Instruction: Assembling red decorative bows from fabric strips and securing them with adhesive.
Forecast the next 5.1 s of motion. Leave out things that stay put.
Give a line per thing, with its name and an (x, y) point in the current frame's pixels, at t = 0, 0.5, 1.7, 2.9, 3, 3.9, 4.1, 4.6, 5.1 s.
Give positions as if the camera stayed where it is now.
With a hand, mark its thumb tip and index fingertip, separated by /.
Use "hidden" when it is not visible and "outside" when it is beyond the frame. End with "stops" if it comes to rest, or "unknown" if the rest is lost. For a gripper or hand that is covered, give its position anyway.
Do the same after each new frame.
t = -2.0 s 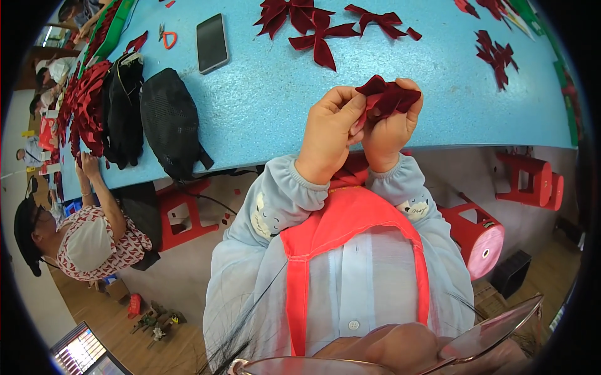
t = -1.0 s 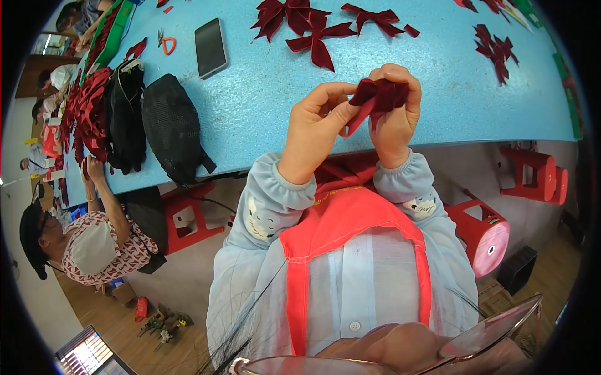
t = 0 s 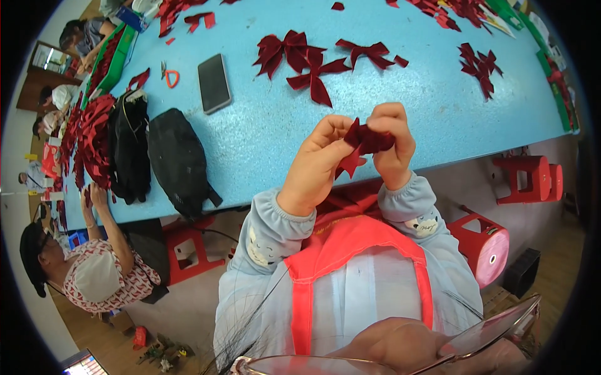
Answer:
dark red velvet ribbon bow: (366, 142) (351, 135) (345, 132) (362, 146) (359, 152) (371, 179) (372, 176) (379, 167) (379, 176)
left hand: (351, 142)/(355, 123) (340, 131)/(345, 121) (334, 127)/(343, 117) (343, 139)/(345, 118) (351, 143)/(362, 126) (376, 193)/(371, 157) (380, 191)/(371, 157) (382, 171)/(363, 144) (377, 179)/(372, 164)
right hand: (373, 131)/(373, 122) (369, 135)/(367, 124) (360, 133)/(357, 117) (375, 154)/(381, 143) (378, 154)/(383, 145) (382, 168)/(389, 159) (385, 167)/(391, 157) (391, 161)/(400, 154) (390, 171)/(403, 164)

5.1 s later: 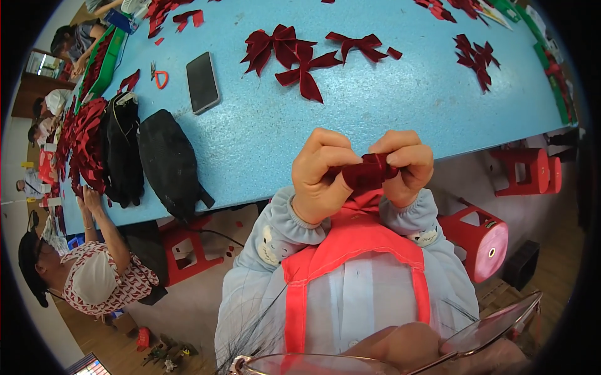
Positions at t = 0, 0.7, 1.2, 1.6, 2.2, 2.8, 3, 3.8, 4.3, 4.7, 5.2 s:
dark red velvet ribbon bow: (370, 171) (365, 182) (370, 174) (360, 145) (361, 155) (352, 132) (349, 129) (365, 126) (361, 119) (375, 115) (358, 133)
left hand: (367, 173)/(362, 158) (374, 184)/(357, 167) (366, 174)/(359, 167) (340, 140)/(343, 136) (361, 144)/(358, 144) (335, 121)/(349, 124) (332, 119)/(346, 116) (346, 117)/(351, 113) (350, 135)/(344, 131) (347, 143)/(343, 143) (354, 144)/(351, 125)
right hand: (381, 165)/(395, 158) (386, 168)/(391, 156) (383, 152)/(381, 147) (379, 134)/(376, 128) (374, 138)/(376, 131) (377, 120)/(376, 119) (370, 121)/(370, 119) (368, 128)/(365, 114) (364, 124)/(359, 108) (385, 112)/(379, 101) (368, 130)/(366, 120)

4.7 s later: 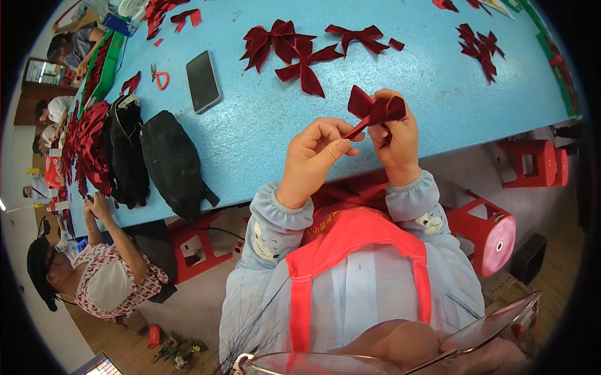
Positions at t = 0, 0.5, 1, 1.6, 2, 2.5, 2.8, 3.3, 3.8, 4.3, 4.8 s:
dark red velvet ribbon bow: (377, 111) (360, 130) (350, 139) (354, 151) (348, 154) (351, 162) (356, 165) (357, 170) (366, 163) (365, 157) (362, 141)
left hand: (349, 140)/(345, 141) (357, 141)/(353, 121) (366, 158)/(352, 130) (343, 157)/(351, 146) (342, 158)/(351, 153) (345, 168)/(351, 164) (353, 170)/(356, 165) (358, 176)/(350, 160) (366, 163)/(365, 153) (355, 149)/(352, 151) (359, 143)/(357, 136)
right hand: (388, 107)/(381, 96) (370, 127)/(368, 117) (371, 132)/(374, 121) (375, 148)/(371, 139) (371, 150)/(366, 142) (370, 159)/(373, 159) (372, 159)/(377, 161) (383, 171)/(376, 168) (379, 166)/(387, 162) (386, 158)/(385, 153) (375, 148)/(379, 134)

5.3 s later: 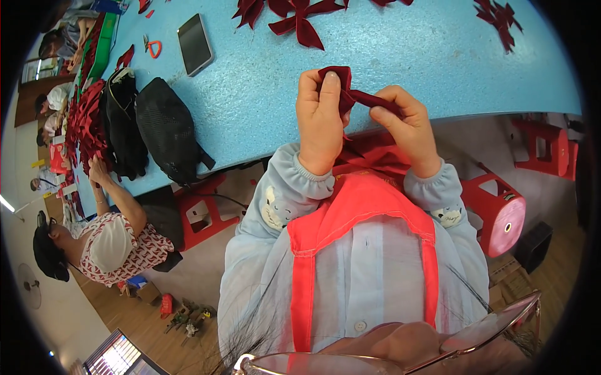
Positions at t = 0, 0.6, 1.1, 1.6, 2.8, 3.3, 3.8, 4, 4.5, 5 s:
dark red velvet ribbon bow: (349, 95) (363, 88) (368, 86) (363, 92) (356, 98) (357, 99) (358, 102) (362, 102) stops
left hand: (334, 77)/(337, 77) (350, 87)/(356, 92) (342, 82)/(354, 84) (341, 83)/(348, 87) (322, 81)/(328, 83) (336, 85)/(338, 79) (358, 111)/(344, 72) (364, 116)/(349, 77) (351, 113)/(357, 98) (358, 111)/(355, 109)
right hand: (375, 110)/(372, 101) (382, 87)/(375, 78) (398, 77)/(389, 74) (389, 82)/(382, 76) (377, 94)/(376, 89) (379, 84)/(372, 91) (373, 104)/(365, 94) (374, 103)/(373, 93) (380, 112)/(385, 102) (375, 110)/(380, 105)

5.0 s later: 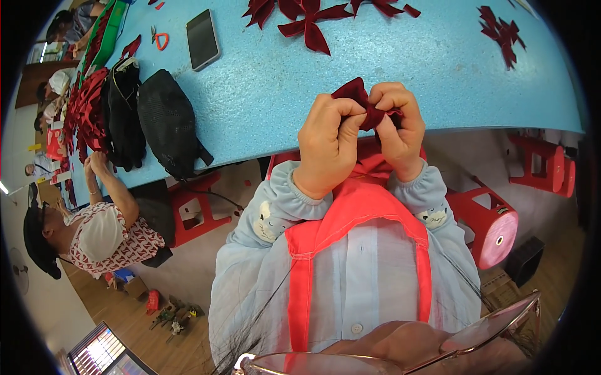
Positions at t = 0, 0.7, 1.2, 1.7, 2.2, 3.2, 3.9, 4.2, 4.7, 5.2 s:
dark red velvet ribbon bow: (368, 111) (383, 121) (364, 116) (372, 90) (375, 82) (359, 92) (356, 93) (358, 96) (365, 105) (372, 95)
left hand: (360, 115)/(358, 113) (377, 129)/(377, 127) (359, 118)/(350, 90) (345, 96)/(348, 87) (363, 107)/(364, 102) (358, 94)/(363, 86) (361, 104)/(356, 87) (370, 109)/(364, 86) (372, 121)/(366, 93) (358, 106)/(367, 93)
right hand: (377, 116)/(383, 110) (387, 111)/(386, 102) (386, 91)/(380, 86) (396, 82)/(387, 76) (402, 69)/(390, 66) (379, 87)/(378, 80) (377, 103)/(378, 93) (377, 110)/(371, 93) (393, 104)/(373, 94) (405, 87)/(390, 87)

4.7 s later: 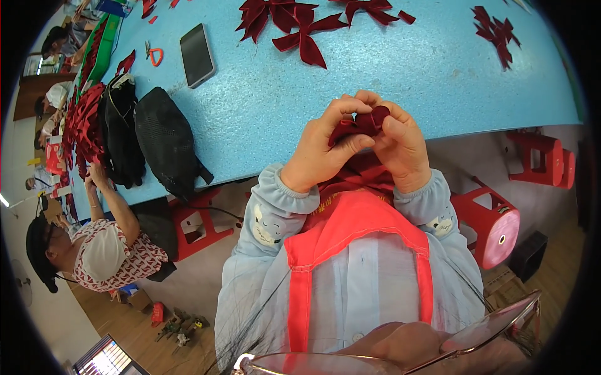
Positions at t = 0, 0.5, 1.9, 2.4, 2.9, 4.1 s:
dark red velvet ribbon bow: (364, 122) (371, 112) (365, 123) (366, 119) (366, 125) (372, 139)
left hand: (372, 138)/(365, 110) (358, 125)/(367, 109) (349, 112)/(358, 109) (348, 110)/(352, 105) (344, 111)/(354, 107) (353, 138)/(360, 128)
right hand: (393, 120)/(372, 110) (405, 101)/(389, 102) (399, 115)/(383, 108) (391, 116)/(381, 105) (398, 129)/(386, 119) (407, 116)/(385, 124)

